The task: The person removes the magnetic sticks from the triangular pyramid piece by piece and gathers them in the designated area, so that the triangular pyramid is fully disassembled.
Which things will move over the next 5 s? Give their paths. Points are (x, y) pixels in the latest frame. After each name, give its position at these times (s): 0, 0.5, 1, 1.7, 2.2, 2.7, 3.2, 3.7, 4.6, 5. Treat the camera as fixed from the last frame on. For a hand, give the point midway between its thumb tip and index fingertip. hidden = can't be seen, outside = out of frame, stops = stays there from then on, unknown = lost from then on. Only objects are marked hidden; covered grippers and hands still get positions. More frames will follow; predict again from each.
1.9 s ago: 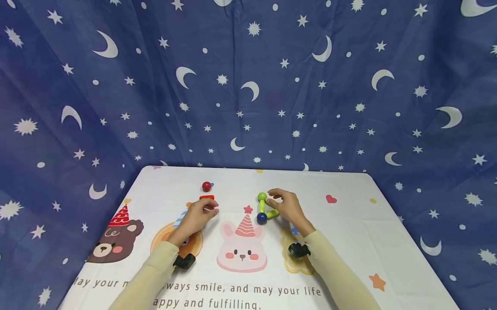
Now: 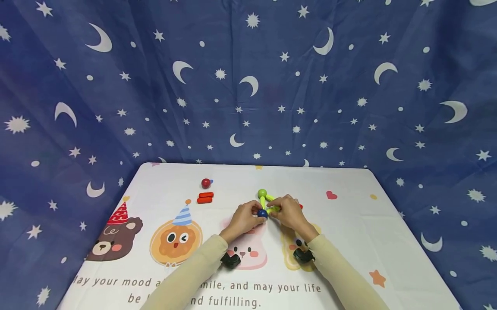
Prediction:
blue magnetic ball: (262, 214) (262, 214) (261, 213) (254, 205) (251, 201) (250, 201) (249, 201) (249, 202) (240, 204) (227, 202)
left hand: (263, 214) (263, 214) (261, 213) (255, 205) (252, 200) (252, 200) (252, 202) (251, 202) (241, 205) (229, 201)
right hand: (267, 210) (268, 212) (267, 212) (270, 218) (272, 218) (269, 200) (262, 193) (256, 197) stops

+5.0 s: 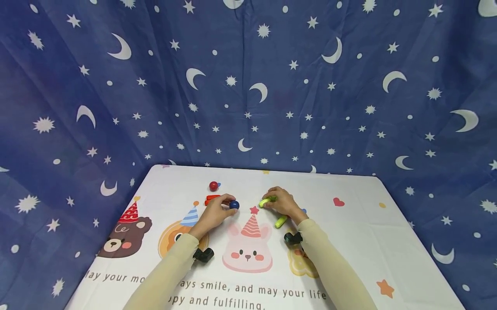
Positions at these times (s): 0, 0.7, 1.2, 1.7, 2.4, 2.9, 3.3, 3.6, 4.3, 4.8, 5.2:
blue magnetic ball: (234, 205) (211, 192) (202, 188) stops
left hand: (236, 205) (213, 191) (203, 186) (204, 186) (203, 185) (213, 181) (229, 186) (241, 192) (271, 208) (279, 217) (282, 221)
right hand: (262, 202) (262, 202) (262, 202) (262, 202) (262, 203) (263, 200) (268, 195) (273, 194) (285, 205) (288, 211) (287, 212)

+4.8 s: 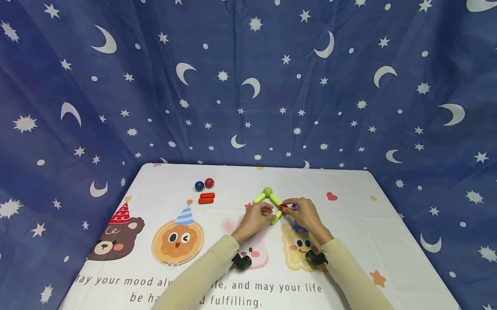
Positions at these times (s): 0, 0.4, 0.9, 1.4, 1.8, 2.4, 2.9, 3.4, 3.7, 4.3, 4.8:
lime green magnetic stick: (276, 217) (276, 216) (273, 217) (260, 213) (248, 209) (231, 207) (219, 207) (208, 206) stops
left hand: (274, 213) (277, 217) (274, 218) (260, 214) (249, 210) (232, 208) (220, 208) (208, 206) (206, 206) (204, 203) (209, 199)

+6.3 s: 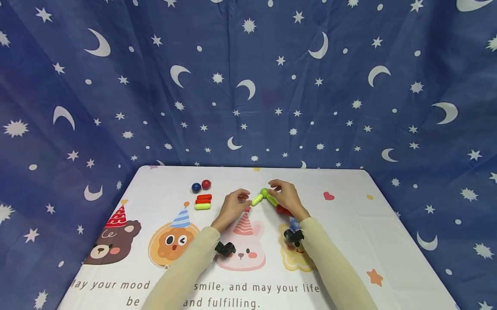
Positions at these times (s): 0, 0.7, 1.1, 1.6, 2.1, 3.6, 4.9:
lime green magnetic stick: (257, 200) (257, 199) (257, 199) (256, 201) (251, 202) (227, 205) (204, 210)
left hand: (250, 197) (256, 201) (255, 201) (254, 202) (250, 203) (225, 207) (202, 212)

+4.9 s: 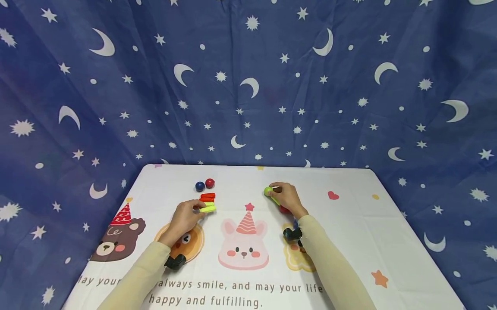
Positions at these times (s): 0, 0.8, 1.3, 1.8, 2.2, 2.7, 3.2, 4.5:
left hand: (205, 210) (202, 209) (201, 206) (213, 198) (229, 194) (246, 191) (254, 191) (263, 196)
right hand: (268, 190) (267, 190) (267, 189) (271, 186) (273, 190) (274, 194) (273, 197) (271, 200)

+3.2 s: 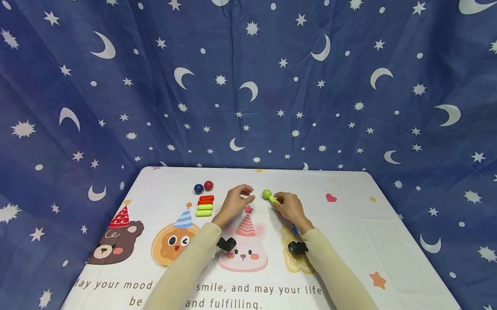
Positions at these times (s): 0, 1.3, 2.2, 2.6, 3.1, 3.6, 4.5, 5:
green magnetic ball: (266, 195) (261, 199) (258, 201) (256, 202) (250, 204) (241, 206) (223, 211) (211, 213)
left hand: (253, 193) (262, 198) (260, 201) (258, 201) (252, 204) (243, 206) (226, 211) (213, 213)

